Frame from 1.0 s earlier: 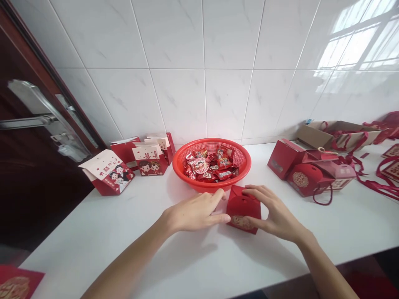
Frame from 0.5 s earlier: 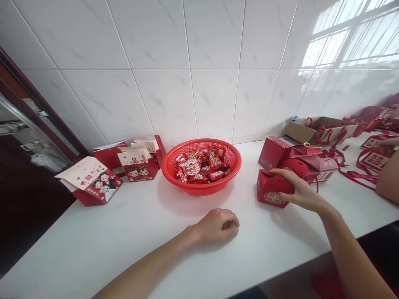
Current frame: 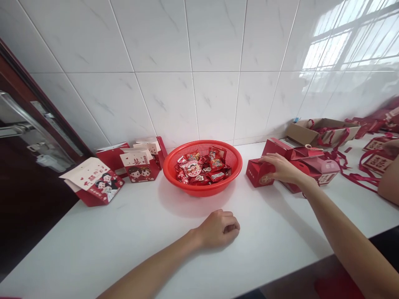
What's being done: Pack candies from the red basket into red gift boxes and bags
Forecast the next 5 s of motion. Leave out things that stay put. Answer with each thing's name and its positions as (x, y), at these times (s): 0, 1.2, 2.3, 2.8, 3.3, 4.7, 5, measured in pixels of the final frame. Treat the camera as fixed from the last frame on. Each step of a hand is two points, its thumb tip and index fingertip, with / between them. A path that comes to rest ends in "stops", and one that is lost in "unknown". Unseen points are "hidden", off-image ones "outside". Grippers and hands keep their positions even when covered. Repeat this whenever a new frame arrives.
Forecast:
closed red gift box with gold emblem: (261, 172) (271, 160) stops
open red gift box with cord handles: outside outside outside outside (159, 234) (194, 233) (194, 233)
left hand: (234, 231)/(236, 237) (235, 232)/(236, 237) (131, 201)/(138, 190) outside (154, 209)/(161, 206) (198, 212)/(193, 207) (191, 172)/(192, 175)
right hand: (268, 173)/(257, 163) (242, 173)/(242, 172) (248, 171)/(247, 171) (248, 170)/(246, 170) (248, 170)/(245, 170) (224, 185)/(220, 178) (224, 185)/(221, 179)

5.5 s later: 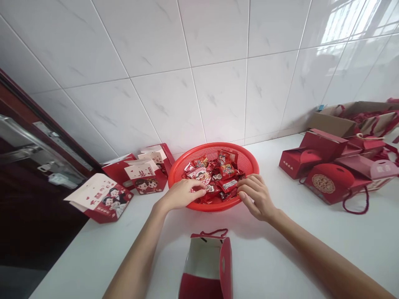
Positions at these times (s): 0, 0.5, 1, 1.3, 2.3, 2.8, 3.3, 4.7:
red candy packet with gold circle: hidden hidden hidden hidden (217, 171) (207, 182) (208, 189) (201, 176)
left hand: (207, 190)/(206, 194) (206, 189)/(206, 193) (206, 190)/(205, 194) (206, 190)/(206, 194) (206, 190)/(206, 187) (209, 187)/(201, 193) (210, 188)/(198, 196) (198, 177)/(197, 181)
right hand: (242, 191)/(237, 197) (229, 188)/(234, 191) (209, 172)/(225, 172) (214, 184)/(224, 178) (220, 165)/(216, 167) (210, 187)/(207, 182) (205, 188)/(217, 187) unknown

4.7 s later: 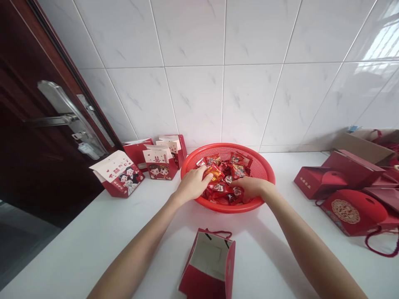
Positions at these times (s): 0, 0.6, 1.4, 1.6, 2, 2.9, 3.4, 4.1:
red candy packet with gold circle: (214, 174) (214, 176) (217, 193) (219, 193) (217, 193) (217, 192) (219, 191) (214, 189)
small candy with white flower-shaped label: (237, 191) (234, 190) (224, 181) (221, 183) (220, 182) (220, 182) (220, 183) (216, 169)
left hand: (211, 173)/(209, 177) (212, 175)/(211, 174) (223, 183)/(222, 184) (218, 180)/(215, 188) (215, 180)/(213, 187) (216, 180)/(214, 187) (216, 180)/(213, 188) (214, 169)/(216, 166)

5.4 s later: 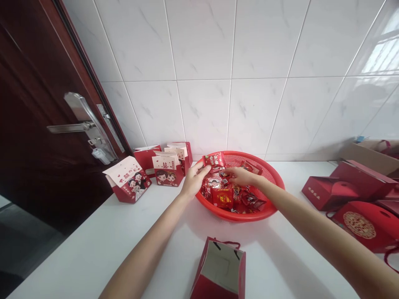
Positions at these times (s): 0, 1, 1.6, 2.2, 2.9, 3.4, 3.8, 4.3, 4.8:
slim red candy bar with white label: hidden (231, 160) (230, 163) (235, 163) (243, 199) stops
candy packet with round pink picture: (214, 182) (214, 182) (214, 182) (214, 182) (214, 182) (214, 182) (228, 163) (238, 170) (233, 173)
left hand: (214, 165)/(214, 166) (213, 165)/(214, 164) (218, 168)/(216, 174) (213, 165)/(212, 173) (206, 160)/(206, 167) (208, 161)/(208, 167) stops
right hand: (226, 179)/(219, 174) (228, 158)/(232, 158) (227, 161)/(229, 166) (232, 164)/(236, 166) (227, 170)/(220, 167) (213, 180)/(214, 175) (230, 157)/(232, 157) (229, 166)/(238, 164) (223, 162)/(227, 166)

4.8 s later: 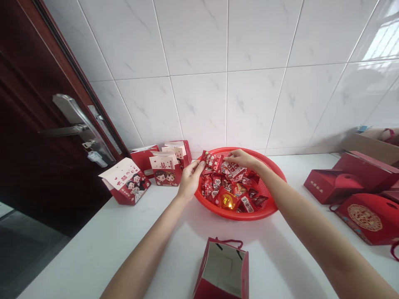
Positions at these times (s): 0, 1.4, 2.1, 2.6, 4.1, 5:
red candy packet with cartoon couple: (213, 162) (211, 162) (209, 161) stops

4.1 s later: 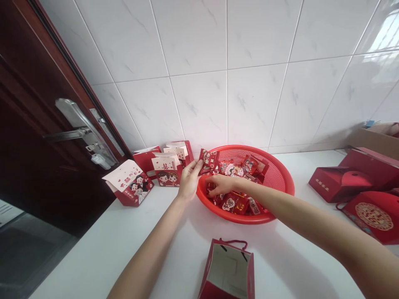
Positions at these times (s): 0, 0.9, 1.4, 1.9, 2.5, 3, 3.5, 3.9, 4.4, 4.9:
right hand: (209, 197)/(208, 192) (226, 179)/(219, 179) (223, 183)/(216, 178) (222, 186)/(217, 184) (223, 206)/(221, 194) (218, 179)/(229, 179) (220, 190)/(232, 184) (239, 212)/(231, 199) (230, 181)/(227, 173) (229, 174)/(225, 171)

